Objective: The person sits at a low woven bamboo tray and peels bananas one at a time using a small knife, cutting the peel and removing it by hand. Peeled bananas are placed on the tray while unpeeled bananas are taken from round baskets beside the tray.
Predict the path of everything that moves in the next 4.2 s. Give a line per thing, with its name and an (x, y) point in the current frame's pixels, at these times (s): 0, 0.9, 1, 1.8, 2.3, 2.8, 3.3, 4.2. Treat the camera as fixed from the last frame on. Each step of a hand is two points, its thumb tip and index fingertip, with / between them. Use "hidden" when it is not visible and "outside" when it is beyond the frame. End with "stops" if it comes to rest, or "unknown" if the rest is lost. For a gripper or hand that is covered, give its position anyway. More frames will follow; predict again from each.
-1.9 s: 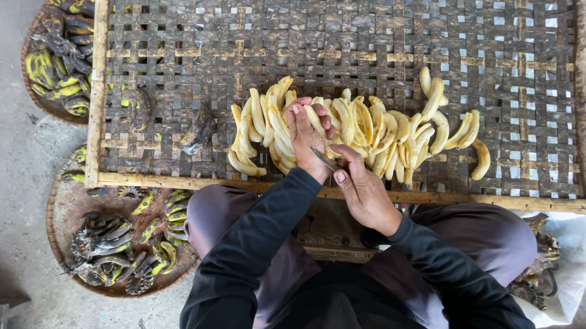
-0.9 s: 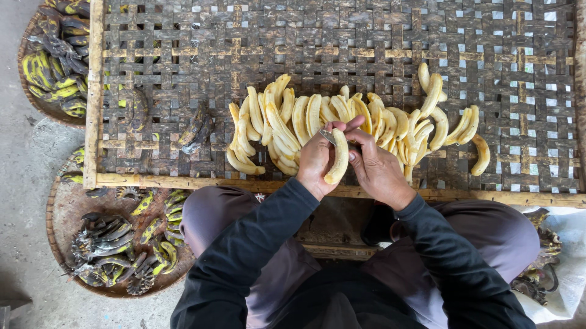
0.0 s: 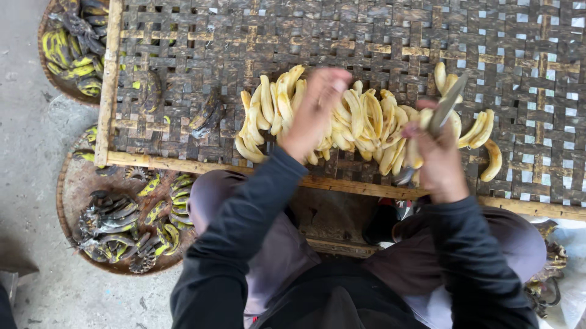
small knife: (440, 117) (461, 110) (414, 125) (373, 133) (423, 130) (363, 153) (392, 145) (430, 134)
peeled banana: (420, 135) (443, 119) stops
ripe banana: (205, 110) (275, 101) (321, 125) (375, 133) (360, 113) (370, 131) (361, 137) (369, 123)
dark banana peel: (205, 110) (275, 101) (321, 125) (375, 133) (363, 114) (375, 132) (376, 138) (381, 145)
left hand: (334, 87)/(341, 77) (254, 81)/(267, 74) (312, 101)/(323, 95) (369, 152)/(363, 134) (365, 123)/(369, 96) (347, 117)/(365, 107) (350, 134)/(360, 126) (362, 128)/(351, 105)
right hand: (410, 128)/(416, 108) (459, 109)/(452, 94) (424, 127)/(408, 108) (382, 148)/(391, 125) (437, 120)/(421, 120) (374, 144)/(388, 128) (376, 140)/(381, 131) (413, 130)/(407, 124)

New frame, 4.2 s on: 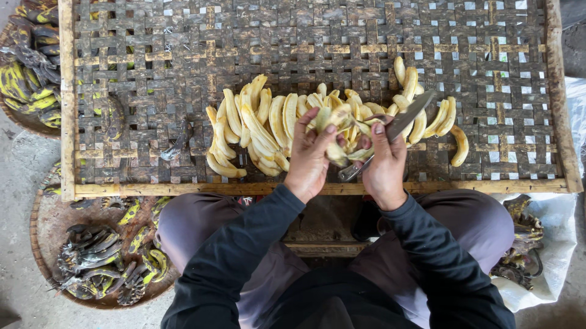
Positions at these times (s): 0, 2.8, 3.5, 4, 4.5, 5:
small knife: (396, 128) hidden (299, 147) (301, 147) (305, 141) (306, 132)
ripe banana: (335, 124) (291, 112) (286, 108) (294, 118) (307, 134) (317, 144)
left hand: (330, 129)/(317, 108) (264, 89)/(274, 79) (258, 94)/(271, 87) (266, 98)/(278, 92) (286, 108)/(298, 110) (301, 116)/(310, 119)
right hand: (379, 126)/(373, 121) (566, 167)/(578, 152) (309, 157)/(303, 130) (312, 157)/(309, 132) (316, 151)/(315, 123) (323, 144)/(323, 123)

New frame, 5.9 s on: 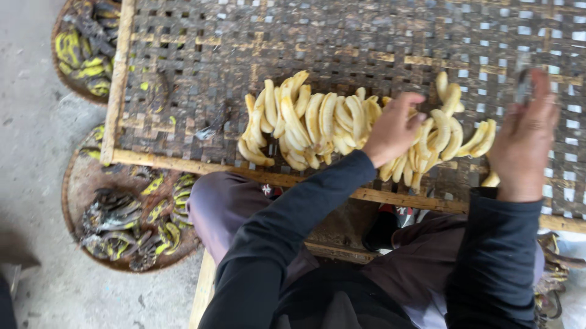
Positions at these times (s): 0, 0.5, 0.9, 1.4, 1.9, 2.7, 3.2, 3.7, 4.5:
small knife: (524, 91) (518, 158) (493, 127) (405, 171) (377, 142) (375, 141) (402, 151) (429, 145) (382, 156)
ripe banana: (414, 128) (401, 132) (401, 132) hidden hidden hidden hidden hidden hidden
dark-skinned banana: (218, 124) (220, 108) (228, 94) (363, 137) (379, 138) (390, 138) (386, 142) (380, 134) (371, 148)
left hand: (421, 113)/(422, 96) (237, 113)/(220, 102) (234, 95)/(234, 85) (364, 122)/(372, 118) (374, 151)/(376, 123) (371, 155)/(367, 132) (373, 149)/(378, 127) (373, 150)/(376, 127) (361, 143)/(361, 144)
right hand: (521, 105)/(535, 82) (545, 126)/(528, 126) (481, 111)/(505, 88) (408, 146)/(400, 119) (384, 155)/(389, 124) (381, 151)/(399, 123) (415, 148)/(396, 128) (440, 148)/(416, 119) (366, 158)/(378, 140)

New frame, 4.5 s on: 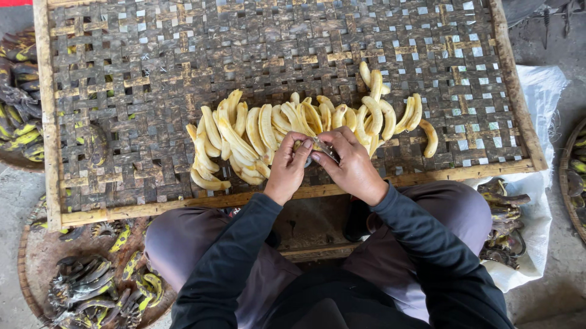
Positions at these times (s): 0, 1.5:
left hand: (309, 144)/(309, 144) (284, 143)/(305, 135)

